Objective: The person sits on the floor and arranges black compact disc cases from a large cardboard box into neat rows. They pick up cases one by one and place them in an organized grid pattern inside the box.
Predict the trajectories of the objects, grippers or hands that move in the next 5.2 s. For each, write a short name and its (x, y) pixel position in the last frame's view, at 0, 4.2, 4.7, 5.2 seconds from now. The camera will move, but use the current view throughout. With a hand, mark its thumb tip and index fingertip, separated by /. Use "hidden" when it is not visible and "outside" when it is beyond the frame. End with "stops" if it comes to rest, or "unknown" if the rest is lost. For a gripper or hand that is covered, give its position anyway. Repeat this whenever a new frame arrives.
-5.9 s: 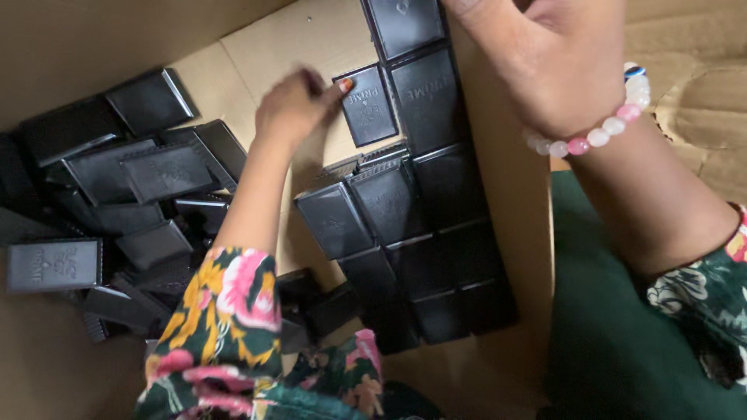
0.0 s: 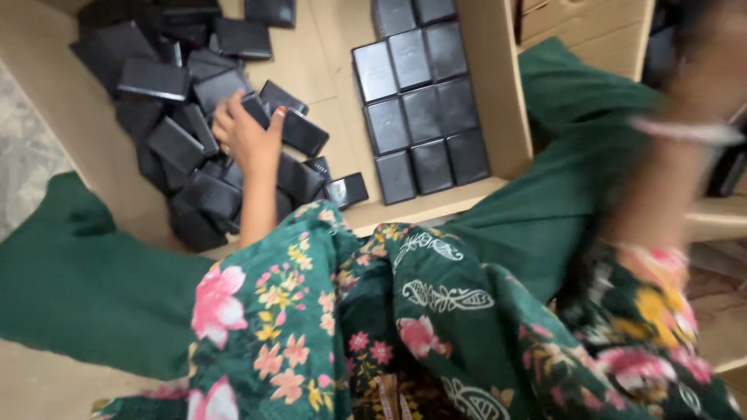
stack of black cases: hidden (267, 32) (356, 3) hidden
black plastic case: hidden (355, 24) (384, 41) hidden
left hand: (282, 114)/(245, 93) (266, 30)/(256, 22) outside (342, 91)/(321, 64)

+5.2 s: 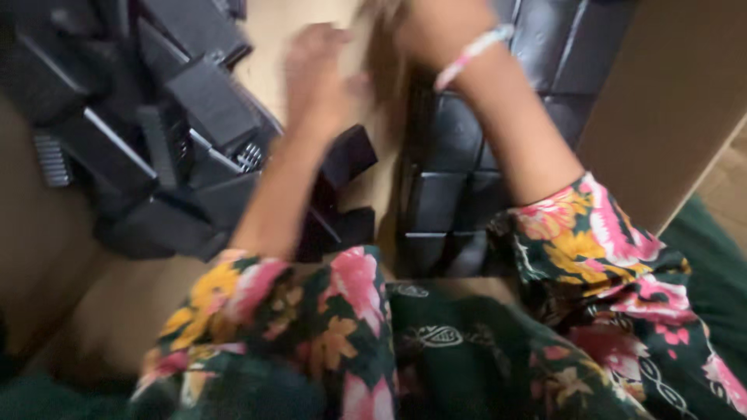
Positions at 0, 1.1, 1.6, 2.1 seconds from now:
black plastic case: hidden (366, 5) outside hidden
left hand: (366, 84)/(347, 31) outside outside outside
right hand: (398, 25)/(405, 19) (313, 4)/outside outside (632, 21)/outside

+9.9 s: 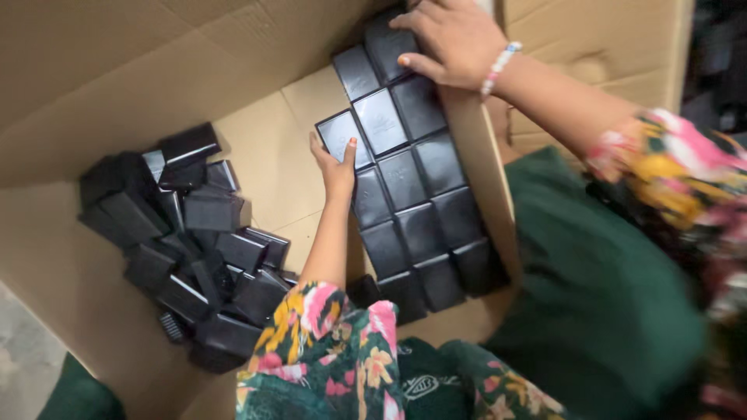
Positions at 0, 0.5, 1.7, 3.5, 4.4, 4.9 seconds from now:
large cardboard box of loose cases: (714, 64) (714, 64) (714, 64) (714, 64) (613, 123) (630, 127)
left hand: (354, 136)/(309, 129) (357, 246)/(332, 233) outside (387, 334)/(401, 338) (371, 327)/(363, 308) (639, 310)/(643, 286)
right hand: (396, 64)/(389, 23) (461, 103)/(497, 26) outside (647, 283)/(654, 278) outside outside

